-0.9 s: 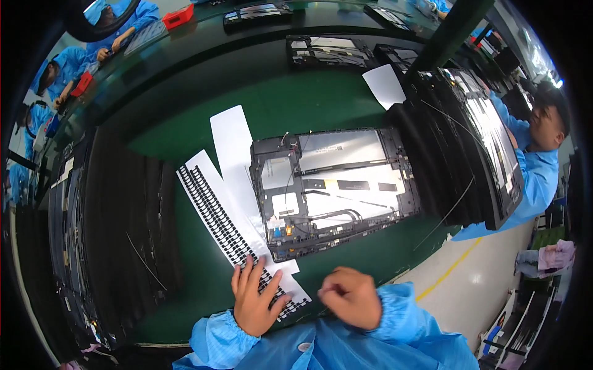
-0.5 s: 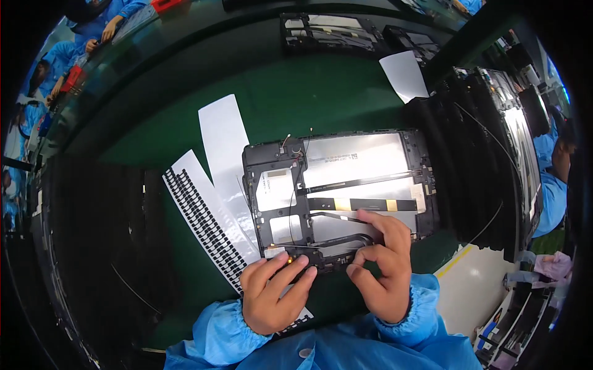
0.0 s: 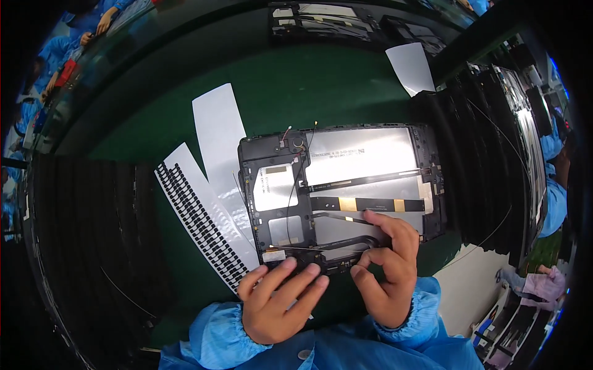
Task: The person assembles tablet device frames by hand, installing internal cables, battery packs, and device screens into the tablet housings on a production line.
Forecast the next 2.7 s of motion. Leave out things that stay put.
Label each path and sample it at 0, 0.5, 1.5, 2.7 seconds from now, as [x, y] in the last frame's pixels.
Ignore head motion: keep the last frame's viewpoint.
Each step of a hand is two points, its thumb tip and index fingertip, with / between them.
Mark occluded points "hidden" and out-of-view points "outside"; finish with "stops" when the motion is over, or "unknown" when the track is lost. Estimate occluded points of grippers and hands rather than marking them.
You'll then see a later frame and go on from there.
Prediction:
small black adhesive tape piece: hidden hidden [307, 308] [409, 247]
left hand: [307, 292]/[320, 276] [325, 287]/[338, 269] [291, 313]/[293, 298] [367, 283]/[375, 266]
right hand: [359, 271]/[366, 266] [362, 274]/[367, 267] [309, 317]/[310, 313] [411, 250]/[415, 246]

